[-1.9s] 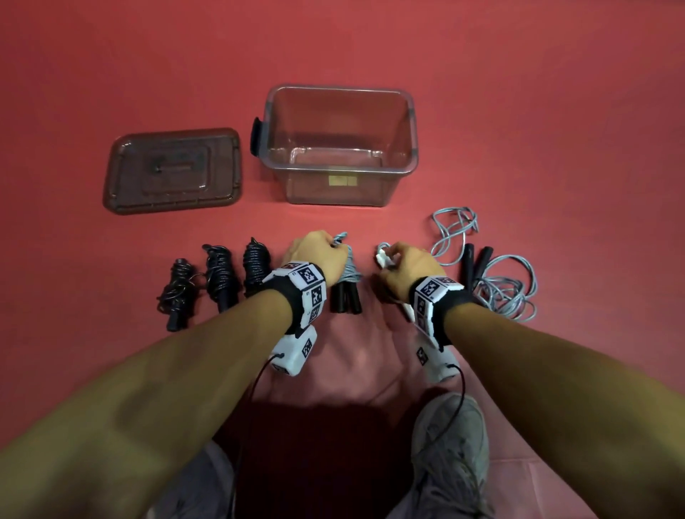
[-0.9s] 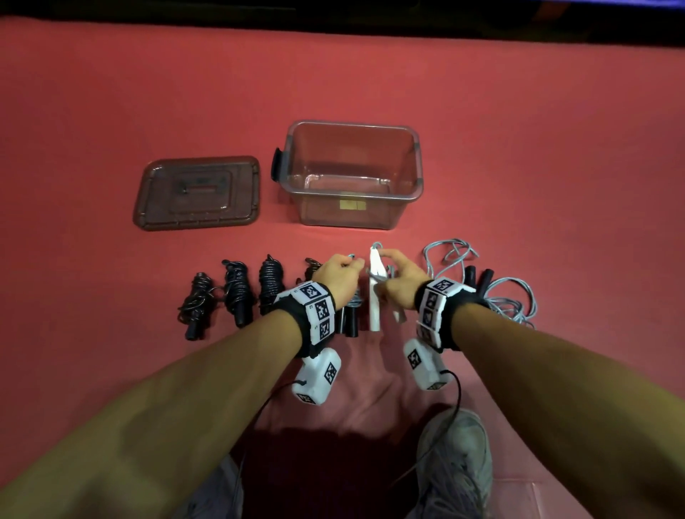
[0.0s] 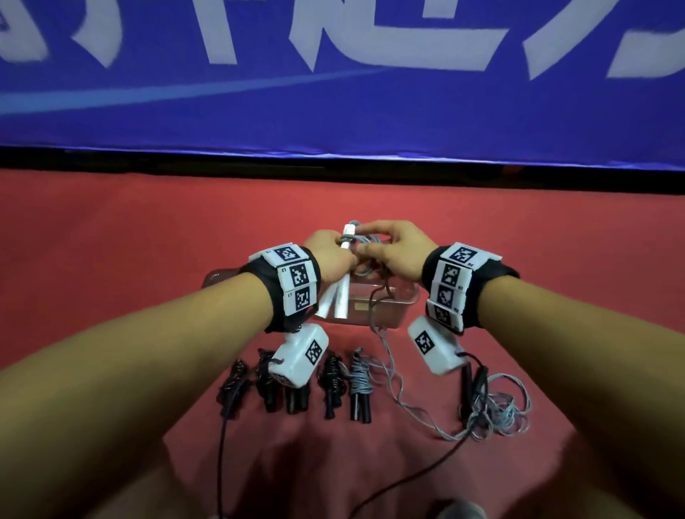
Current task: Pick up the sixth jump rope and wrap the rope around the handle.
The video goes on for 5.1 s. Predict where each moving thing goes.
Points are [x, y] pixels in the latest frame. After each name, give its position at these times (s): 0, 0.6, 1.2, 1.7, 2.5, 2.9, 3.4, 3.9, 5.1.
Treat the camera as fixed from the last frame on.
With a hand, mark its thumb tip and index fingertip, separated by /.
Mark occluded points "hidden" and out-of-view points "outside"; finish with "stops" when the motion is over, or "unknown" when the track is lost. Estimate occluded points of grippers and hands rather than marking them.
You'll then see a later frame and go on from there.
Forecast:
gray jump rope with white handles: [344, 268] [342, 259] [334, 252] [342, 245] [348, 244] [366, 235] [371, 216] [375, 212] [381, 202]
left hand: [359, 264]/[362, 259] [360, 228]/[364, 246] [345, 233]/[340, 209] [351, 242]/[350, 200] [353, 225]/[340, 197] [364, 225]/[360, 206] [356, 194]/[368, 200] [373, 192]/[376, 218] [357, 210]/[358, 193]
right hand: [360, 247]/[353, 233] [377, 225]/[405, 212] [358, 227]/[364, 231] [351, 207]/[354, 228] [353, 225]/[360, 223] [358, 244]/[356, 213] [366, 230]/[351, 217] [374, 224]/[377, 218] [380, 216]/[372, 200]

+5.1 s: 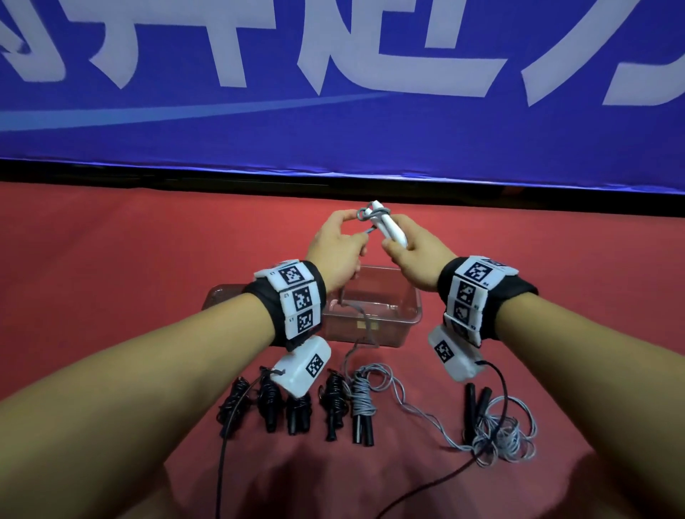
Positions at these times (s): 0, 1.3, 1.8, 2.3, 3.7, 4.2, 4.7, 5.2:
gray jump rope with white handles: [386, 225] [380, 229] [362, 237] [356, 237] [363, 235] [367, 228] [360, 236] [372, 235]
left hand: [363, 233]/[363, 215] [367, 221]/[360, 203] [343, 214]/[346, 221] [340, 211]/[349, 224] [346, 213]/[345, 211] [355, 208]/[355, 198] [344, 212]/[345, 214] [349, 211]/[353, 204]
right hand: [385, 239]/[378, 223] [377, 246]/[369, 205] [361, 262]/[351, 208] [355, 251]/[368, 203] [366, 259]/[362, 209] [371, 227]/[356, 215] [361, 245]/[356, 211] [370, 244]/[358, 219]

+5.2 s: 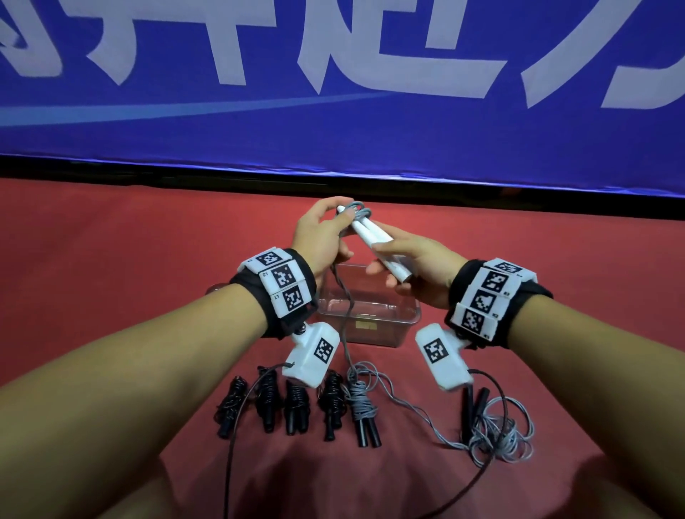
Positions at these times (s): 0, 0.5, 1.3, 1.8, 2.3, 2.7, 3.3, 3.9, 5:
gray jump rope with white handles: [372, 235] [374, 226] [365, 247] [370, 230] [370, 225] [370, 233] [379, 228] [378, 227] [390, 222]
left hand: [350, 211]/[354, 204] [349, 217]/[353, 198] [344, 213]/[347, 213] [340, 211]/[347, 195] [359, 208]/[347, 186] [351, 222]/[357, 211] [363, 216]/[365, 195] [363, 210]/[365, 189] [366, 221]/[374, 195]
right hand: [371, 244]/[359, 219] [376, 248]/[367, 205] [362, 250]/[356, 254] [368, 242]/[359, 216] [368, 246]/[369, 209] [367, 250]/[370, 220] [380, 228]/[368, 213] [377, 236]/[373, 204] [385, 228]/[381, 208]

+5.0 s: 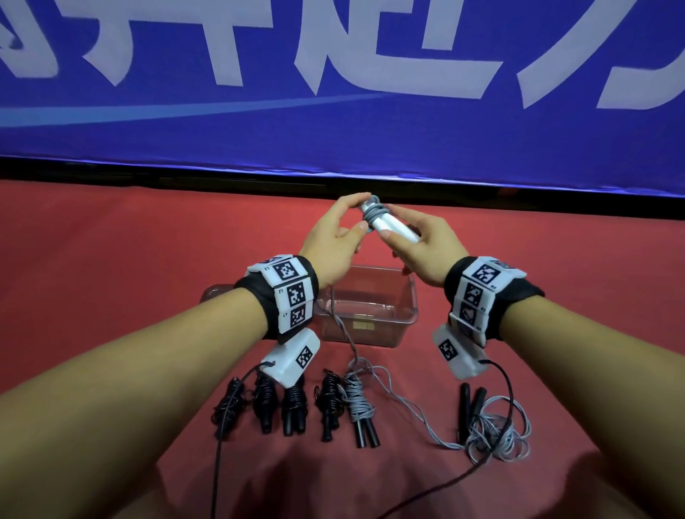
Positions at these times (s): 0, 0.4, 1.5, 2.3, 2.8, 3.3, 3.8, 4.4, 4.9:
gray jump rope with white handles: [386, 223] [374, 226] [369, 226] [365, 225] [366, 223] [367, 237] [373, 229] [364, 240] [368, 231]
left hand: [362, 222]/[370, 196] [366, 213]/[348, 191] [349, 212]/[339, 191] [353, 224]/[345, 203] [364, 204]/[356, 204] [356, 220]/[350, 209] [357, 221]/[352, 217] [355, 218]/[344, 211] [362, 217]/[347, 191]
right hand: [381, 228]/[377, 209] [374, 241]/[382, 230] [369, 240]/[365, 219] [366, 237]/[360, 228] [380, 215]/[377, 245] [365, 245]/[377, 261] [369, 249]/[381, 242] [374, 229]/[361, 260] [375, 226]/[369, 253]

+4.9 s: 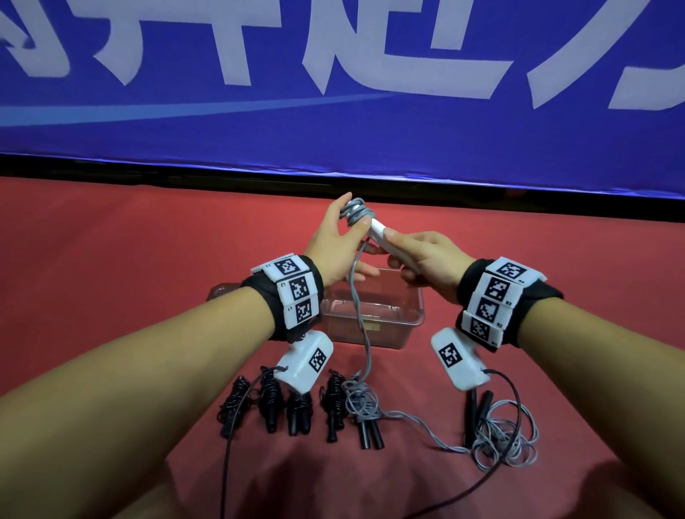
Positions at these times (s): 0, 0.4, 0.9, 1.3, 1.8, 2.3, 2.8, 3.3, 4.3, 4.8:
left hand: [371, 217]/[355, 191] [364, 223]/[340, 193] [374, 218]/[365, 195] [354, 216]/[357, 202] [369, 224]/[360, 186] [359, 221]/[360, 197] [364, 234]/[369, 198] [368, 220]/[367, 209] [364, 234]/[360, 204] [371, 218]/[372, 196]
right hand: [384, 226]/[377, 253] [377, 231]/[392, 237] [369, 254]/[393, 243] [381, 232]/[371, 247] [388, 244]/[386, 218] [391, 226]/[381, 255] [375, 246]/[388, 251] [380, 246]/[402, 243] [386, 242]/[380, 212] [384, 238]/[388, 246]

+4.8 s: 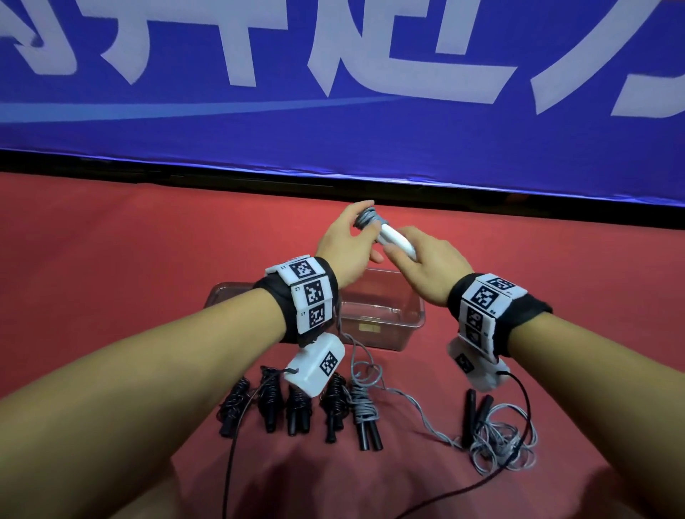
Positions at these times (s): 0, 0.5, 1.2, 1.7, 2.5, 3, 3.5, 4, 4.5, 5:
gray jump rope with white handles: [386, 232] [383, 242] [388, 230] [386, 230] [383, 226] [386, 246] [390, 238] [385, 242] [381, 249] [391, 253]
left hand: [375, 220]/[376, 199] [368, 223]/[372, 202] [382, 219]/[374, 207] [375, 220]/[379, 192] [376, 213]/[351, 199] [380, 230]/[359, 206] [378, 225]/[356, 194] [372, 243]/[376, 206] [372, 233]/[374, 200] [376, 235]/[381, 213]
right hand: [388, 240]/[391, 248] [376, 247]/[385, 254] [383, 250]/[402, 239] [400, 221]/[380, 243] [384, 241]/[394, 232] [390, 236]/[393, 249] [405, 229]/[381, 261] [391, 236]/[390, 269] [367, 271]/[395, 258] [403, 244]/[381, 271]

